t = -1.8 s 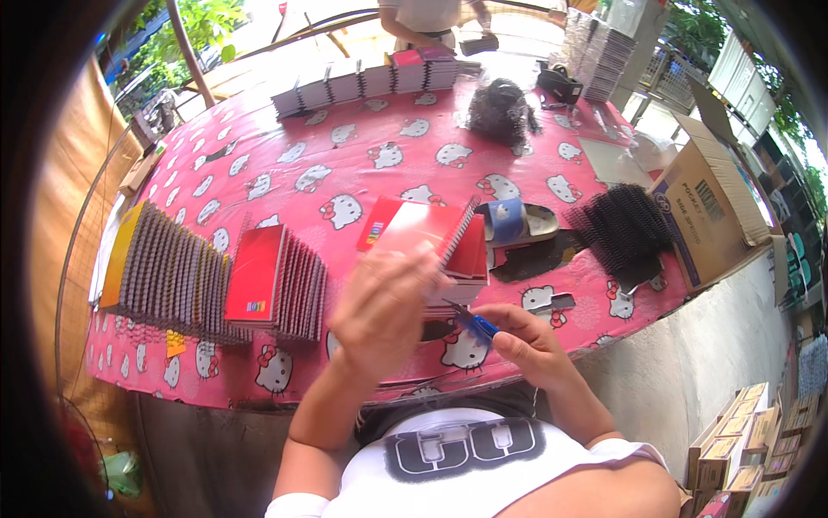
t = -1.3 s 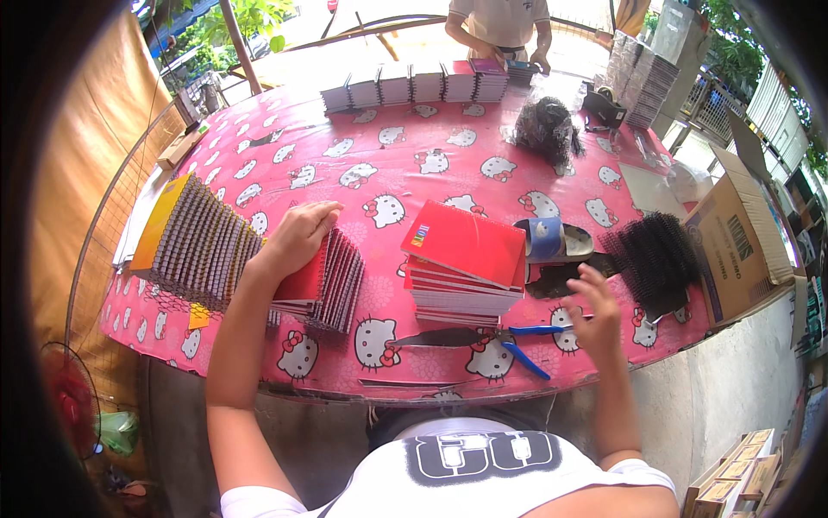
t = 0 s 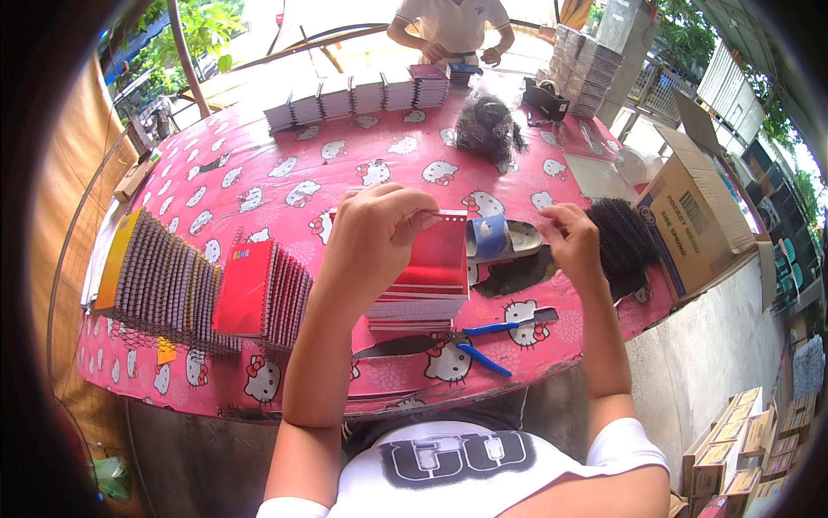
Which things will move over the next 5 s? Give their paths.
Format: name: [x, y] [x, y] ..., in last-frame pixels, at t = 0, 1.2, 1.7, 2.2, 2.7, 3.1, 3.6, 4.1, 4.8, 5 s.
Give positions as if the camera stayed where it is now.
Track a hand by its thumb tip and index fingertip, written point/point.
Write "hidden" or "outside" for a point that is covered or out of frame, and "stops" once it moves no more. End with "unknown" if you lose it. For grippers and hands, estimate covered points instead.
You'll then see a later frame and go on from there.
blue and white slipper: [502, 238] [502, 238] [502, 238] [502, 238] [503, 237] [490, 176] [490, 142] [501, 163] [443, 170] [440, 171]
red notebook: [420, 241] [421, 237] [424, 238] [422, 239] [426, 240] [434, 239] [426, 237] [426, 232] [434, 233] [437, 233]
black spiral binding coil: [543, 224] [524, 222] [527, 224] [525, 227] [526, 228] [508, 222] [497, 221] [471, 207] [464, 210] [460, 211]
left hand: [429, 218]/[427, 205] [451, 219]/[440, 206] [444, 218]/[434, 199] [442, 217]/[433, 209] [439, 222]/[428, 199] [442, 222]/[425, 194] [399, 213]/[384, 186] [389, 214]/[377, 194] stops
right hand: [543, 227]/[545, 214] [487, 222]/[479, 204] [475, 214]/[471, 197] [459, 208]/[466, 202] [512, 259]/[510, 222] [519, 199]/[506, 159] [490, 181]/[472, 150] [492, 196]/[475, 155] [476, 192]/[451, 155] [468, 195]/[453, 161]

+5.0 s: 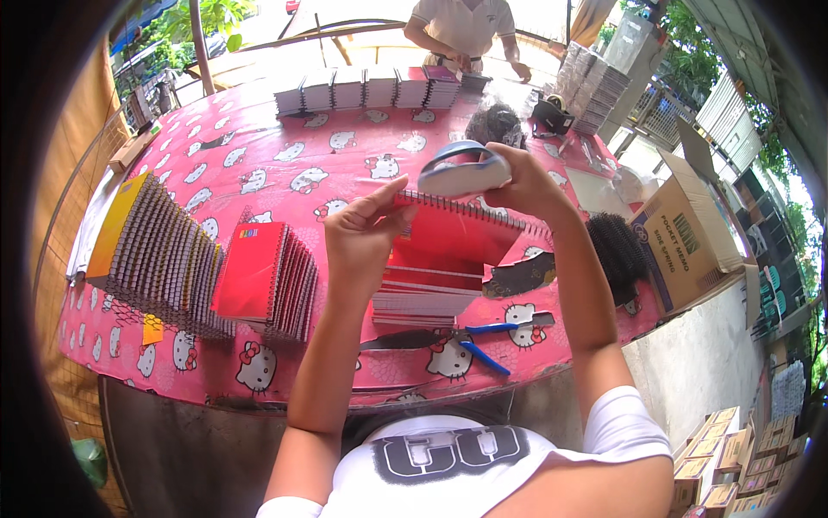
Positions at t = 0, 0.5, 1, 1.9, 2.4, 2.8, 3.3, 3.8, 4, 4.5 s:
blue-handled cutting pliers: [474, 339] [474, 339] [482, 320] [489, 341] stops
blue and white slipper: [464, 171] [511, 240] stops
red notebook: [453, 231] [425, 190] [422, 251] [253, 268] [256, 272] [246, 269] stops
red notebook: [437, 262] [437, 262] [437, 262] [437, 262] [437, 262] [437, 262] [434, 246] [452, 251] [458, 247] [459, 245]
black spiral binding coil: [476, 211] [453, 190] [454, 246] [272, 271] [281, 277] [272, 271] stops
black spiral binding coil: hidden hidden hidden hidden hidden hidden [562, 261] [538, 242] [538, 234] [537, 234]
left hand: [410, 213]/[403, 182] [431, 233]/[419, 220] [444, 289]/[434, 287] [207, 292]/[207, 295] [198, 296]/[218, 279] [195, 354]/[181, 321] [447, 216]/[443, 204] [457, 236]/[453, 218] [467, 232]/[461, 217] [468, 228]/[456, 215]
right hand: [485, 197]/[474, 163] [509, 276]/[528, 244] [484, 343]/[498, 301] [329, 335]/[318, 310] [292, 204]/[281, 220] [352, 350]/[361, 298] [559, 261]/[568, 256] [534, 246]/[532, 227] [521, 245]/[522, 222] [518, 229]/[509, 220]

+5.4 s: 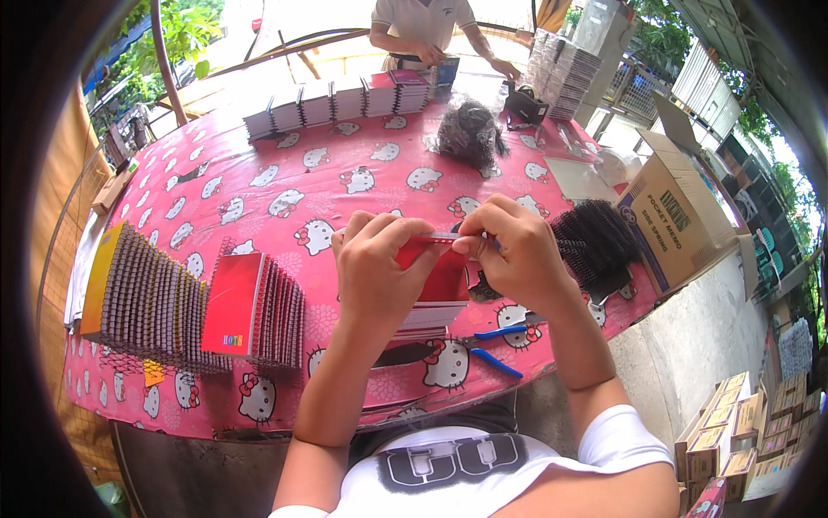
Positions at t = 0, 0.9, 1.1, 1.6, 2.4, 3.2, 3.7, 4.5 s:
blue-handled cutting pliers: [484, 346] [484, 346] [484, 346] [484, 346] [484, 346] [506, 333] [468, 333] [481, 343]
blue and white slipper: hidden [517, 209] [517, 214] [462, 189] [440, 200] [489, 244] stops
red notebook: [420, 265] [441, 265] [441, 268] [428, 263] [431, 262] [395, 262] [402, 266] [220, 324]
black spiral binding coil: [505, 243] [510, 255] [499, 255] [470, 245] [450, 241] [420, 261] [428, 263] [236, 304]
left hand: [437, 247]/[425, 232] [450, 255]/[434, 233] [449, 257]/[433, 232] [409, 247]/[389, 217] [387, 257]/[374, 231] [410, 303]/[397, 291] [421, 304]/[413, 295] [217, 332]/[192, 320]
right hand: [459, 238]/[472, 228] [513, 229]/[502, 195] [523, 223]/[516, 199] [490, 210]/[481, 183] [476, 215]/[471, 193] [487, 349]/[504, 314] [459, 349]/[471, 310] [460, 352]/[457, 308]

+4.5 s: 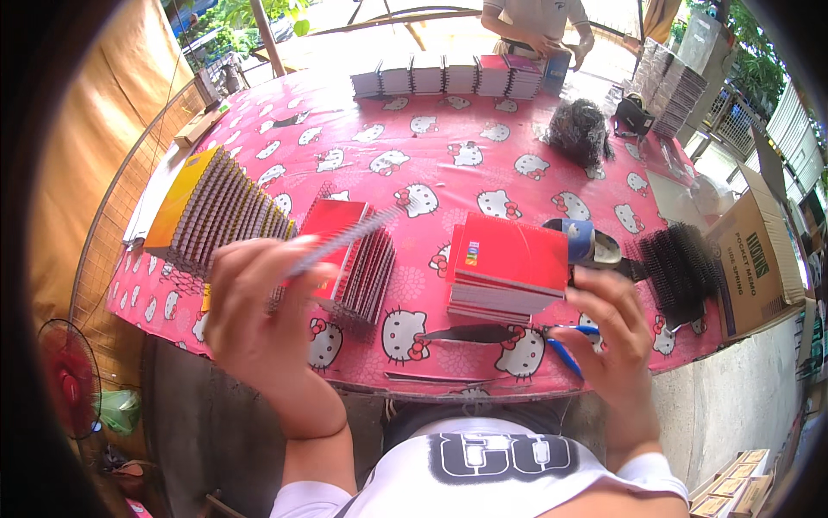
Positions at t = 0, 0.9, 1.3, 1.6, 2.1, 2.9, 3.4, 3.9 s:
red notebook: [323, 256] [326, 243] stops
red notebook: [512, 254] [512, 254] [532, 253] [524, 248] [512, 254] [526, 239] stops
left hand: [315, 265]/[291, 246] [274, 271]/[277, 260] [326, 311]/[289, 268] [466, 230]/[425, 182] [488, 235]/[503, 205] [549, 223]/[539, 207] [554, 228]/[541, 212] [547, 233]/[537, 214]
right hand: [548, 342]/[560, 297] [352, 220]/[368, 187] [555, 250]/[582, 228] [552, 238]/[574, 219] [536, 254]/[557, 246] [606, 241]/[606, 217] [587, 239]/[578, 218] [565, 236]/[577, 216]

